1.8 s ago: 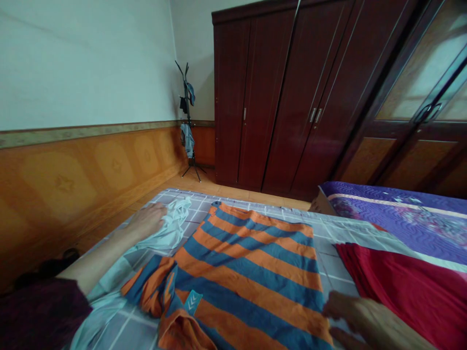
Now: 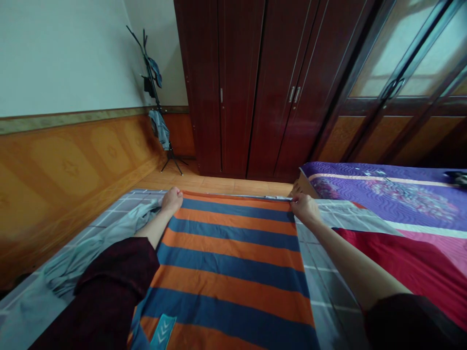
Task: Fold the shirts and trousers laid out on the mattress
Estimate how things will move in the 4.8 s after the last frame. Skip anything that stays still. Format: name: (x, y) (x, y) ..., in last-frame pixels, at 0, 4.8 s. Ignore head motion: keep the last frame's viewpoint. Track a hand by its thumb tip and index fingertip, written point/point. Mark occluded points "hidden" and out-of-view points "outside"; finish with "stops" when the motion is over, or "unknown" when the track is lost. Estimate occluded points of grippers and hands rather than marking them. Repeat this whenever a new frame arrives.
orange and blue striped T-shirt: (226, 282) (229, 305)
left hand: (181, 194)/(181, 195) (175, 225)/(171, 227)
right hand: (294, 205)/(291, 205) (280, 201)/(277, 204)

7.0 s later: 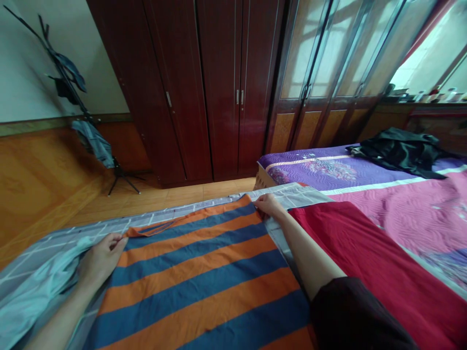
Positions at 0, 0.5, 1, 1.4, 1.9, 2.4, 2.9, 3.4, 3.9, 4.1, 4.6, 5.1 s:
left hand: (127, 238)/(124, 240) (133, 233)/(131, 234) (132, 233)/(130, 231) (131, 236)/(136, 230) (129, 239)/(134, 237) (131, 239)/(134, 237) (130, 238)/(133, 236) (133, 227)/(131, 229) (135, 227)/(132, 233) (135, 227)/(133, 229) stops

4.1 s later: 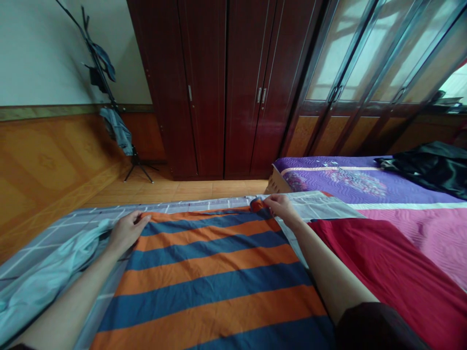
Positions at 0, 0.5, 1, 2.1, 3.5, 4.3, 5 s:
orange and blue striped T-shirt: (212, 287) (212, 286) (213, 286) (214, 287) (213, 288) (213, 288) (221, 313)
left hand: (151, 216)/(148, 218) (150, 217)/(148, 217) (151, 217)/(150, 217) (150, 216)/(149, 219) (169, 231)/(162, 213) (179, 239)/(173, 217) (216, 306)/(215, 260)
right hand: (266, 201)/(264, 205) (262, 204)/(261, 206) (264, 209)/(260, 207) (269, 203)/(271, 204) (243, 214)/(249, 200) (221, 230)/(228, 211) (220, 230)/(225, 212)

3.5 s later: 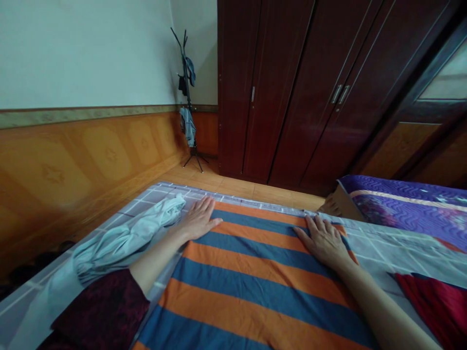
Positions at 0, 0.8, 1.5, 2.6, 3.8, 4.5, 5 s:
orange and blue striped T-shirt: (255, 292) (258, 292) (267, 322) (258, 329) (261, 337) outside (266, 336)
left hand: (224, 220)/(219, 202) (232, 231)/(228, 209) (268, 313)/(268, 266) outside outside outside/(247, 296) (212, 268)/(200, 244)
right hand: (298, 229)/(308, 216) (273, 237)/(281, 220) (273, 237)/(279, 221) (338, 236)/(341, 231) (335, 236)/(344, 230) (312, 247)/(319, 241) (311, 247)/(318, 237)

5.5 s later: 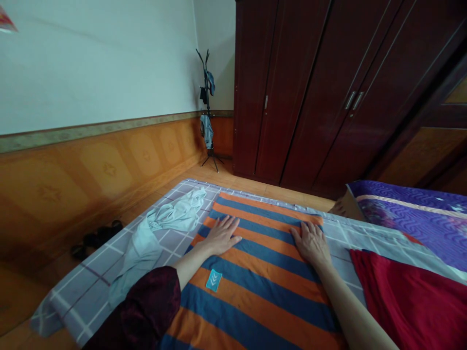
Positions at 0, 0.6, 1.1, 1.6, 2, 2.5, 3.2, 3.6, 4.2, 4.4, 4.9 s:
orange and blue striped T-shirt: (259, 277) (260, 278) (257, 281) (248, 281) (248, 281) (248, 276) (255, 271) (252, 270) (256, 269) stops
left hand: (234, 231)/(232, 216) (216, 251)/(213, 232) outside/(174, 312) (119, 313)/(131, 317) (155, 284)/(155, 268) (156, 276)/(157, 271) (153, 280)/(151, 284) (168, 266)/(173, 254) (175, 266)/(189, 245) (181, 261)/(190, 251) (191, 246)/(191, 253)
right hand: (293, 229)/(302, 223) (294, 230)/(302, 223) outside/(212, 317) outside outside/(147, 338) outside/(146, 341) outside/(154, 327) (164, 348)/(173, 299) (196, 291)/(195, 290) (201, 287)/(200, 287) (218, 270)/(227, 254)

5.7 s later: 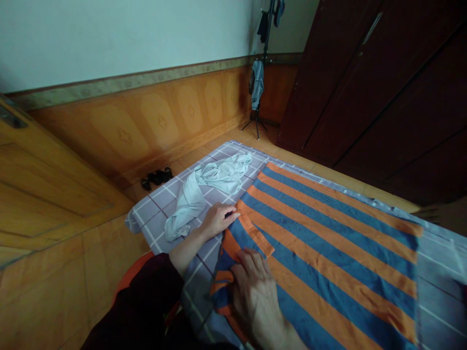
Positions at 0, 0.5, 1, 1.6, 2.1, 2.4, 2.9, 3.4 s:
orange and blue striped T-shirt: (314, 261) (313, 261) (307, 267) (308, 275) (287, 250) (284, 247) stops
left hand: (239, 213)/(235, 219) (239, 215)/(234, 214) (241, 225)/(243, 221) (284, 317)/(293, 325) outside outside (378, 341)/(392, 349) (342, 326)/(387, 347)
right hand: (236, 279)/(230, 280) (228, 286)/(228, 289) (223, 295)/(217, 279) outside outside outside outside outside

